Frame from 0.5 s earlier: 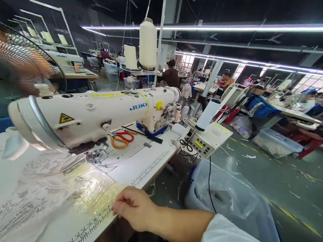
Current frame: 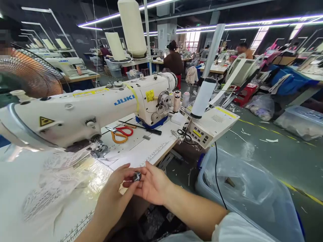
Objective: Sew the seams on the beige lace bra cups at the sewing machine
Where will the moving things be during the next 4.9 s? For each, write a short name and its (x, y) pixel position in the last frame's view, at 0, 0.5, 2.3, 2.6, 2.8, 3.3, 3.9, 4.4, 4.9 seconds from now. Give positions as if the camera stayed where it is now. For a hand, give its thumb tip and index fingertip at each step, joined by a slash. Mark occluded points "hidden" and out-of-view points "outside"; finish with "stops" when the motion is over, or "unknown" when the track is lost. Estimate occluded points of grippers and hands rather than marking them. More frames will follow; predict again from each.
metal bobbin case: (137, 177) (134, 176) (122, 167) stops
left hand: (134, 180)/(136, 175) (135, 179)/(133, 173) (114, 79)/(115, 81) (116, 81)/(113, 87) (116, 83)/(113, 83) (105, 76)/(113, 78) (101, 88)/(106, 94) (101, 88)/(106, 94) (99, 89)/(105, 95)
right hand: (146, 164)/(131, 172) (140, 170)/(133, 173) (114, 66)/(117, 67) (113, 67)/(118, 68) (112, 66)/(118, 66) (110, 76)/(119, 81) (109, 84)/(112, 83) (113, 82)/(116, 85) (118, 82)/(120, 86)

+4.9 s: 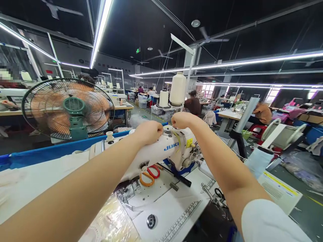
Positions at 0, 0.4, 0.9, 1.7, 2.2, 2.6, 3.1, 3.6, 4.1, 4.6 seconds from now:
left hand: (158, 133)/(159, 137) (159, 132)/(159, 136) (158, 133)/(160, 136) (158, 133)/(159, 136) (159, 135)/(160, 137) (163, 138)/(159, 141) (157, 146)/(154, 148) (153, 133)/(148, 134) (155, 124)/(152, 124) (161, 128)/(154, 127)
right hand: (171, 128)/(170, 130) (170, 127)/(170, 130) (169, 126)/(169, 128) (166, 120)/(168, 124) (173, 127)/(177, 129) (172, 129)/(174, 131) (174, 132)/(173, 133) (173, 125)/(173, 132) (175, 133)/(172, 131) (175, 132)/(172, 131)

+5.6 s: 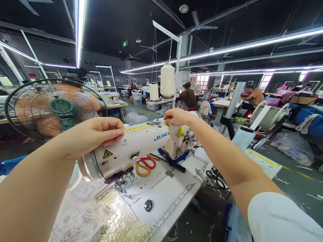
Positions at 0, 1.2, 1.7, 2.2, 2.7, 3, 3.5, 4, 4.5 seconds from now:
left hand: (126, 135)/(118, 138) (105, 141)/(94, 155) (111, 140)/(109, 147) (101, 141)/(102, 149) (96, 145)/(99, 152) (96, 145)/(101, 153) (95, 147)/(99, 154) (93, 148)/(99, 155) (91, 148)/(97, 156)
right hand: (167, 121)/(164, 122) (166, 121)/(166, 123) (159, 119)/(161, 119) (161, 125)/(164, 125) (158, 123)/(162, 122) (156, 123)/(160, 123) stops

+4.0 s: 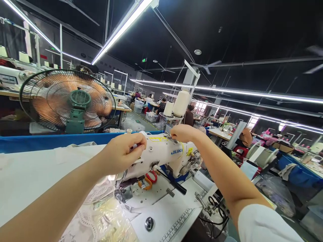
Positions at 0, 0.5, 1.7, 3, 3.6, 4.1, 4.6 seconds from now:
red and orange scissors: (148, 180) (148, 180) (148, 180) (155, 181) (204, 179) (184, 159) (200, 187)
left hand: (141, 146)/(140, 153) (141, 145)/(140, 153) (143, 140)/(139, 142) (181, 126)/(186, 125) (190, 113)/(195, 113) (184, 118)/(189, 121) (206, 182)/(196, 195)

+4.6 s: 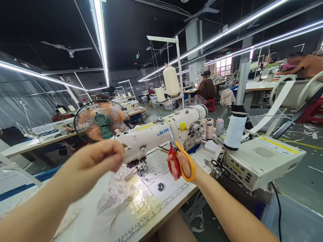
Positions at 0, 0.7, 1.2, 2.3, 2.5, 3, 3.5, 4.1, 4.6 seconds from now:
red and orange scissors: (178, 157) (176, 176) (170, 170) (173, 168) stops
metal bobbin case: (160, 187) (160, 187) (160, 187) (160, 187) (162, 188) (157, 219) (145, 234) outside outside
bobbin wound with white thread: hidden hidden outside (234, 241) (179, 205) (158, 217) hidden hidden hidden
left hand: (125, 155)/(121, 165) outside outside (162, 187)/(163, 184) (164, 193)/(165, 190) (158, 221)/(158, 212) (143, 233)/(146, 229) outside outside
right hand: (176, 152)/(167, 163) (174, 183)/(179, 181) (170, 177)/(172, 171) (221, 231)/outside (181, 210)/(183, 212) (162, 224)/(155, 223) outside (151, 220)/(148, 219) (164, 199)/(159, 200)

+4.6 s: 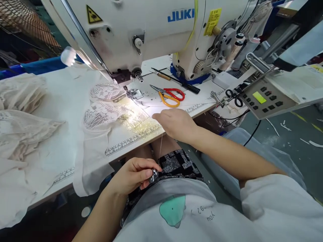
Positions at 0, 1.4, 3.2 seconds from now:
red and orange scissors: (169, 95) (169, 95) outside
metal bobbin case: (153, 175) (150, 165) outside
left hand: (156, 173)/(161, 173) (154, 162)/(151, 159) outside
right hand: (162, 120)/(155, 121) (154, 154)/(157, 158) outside

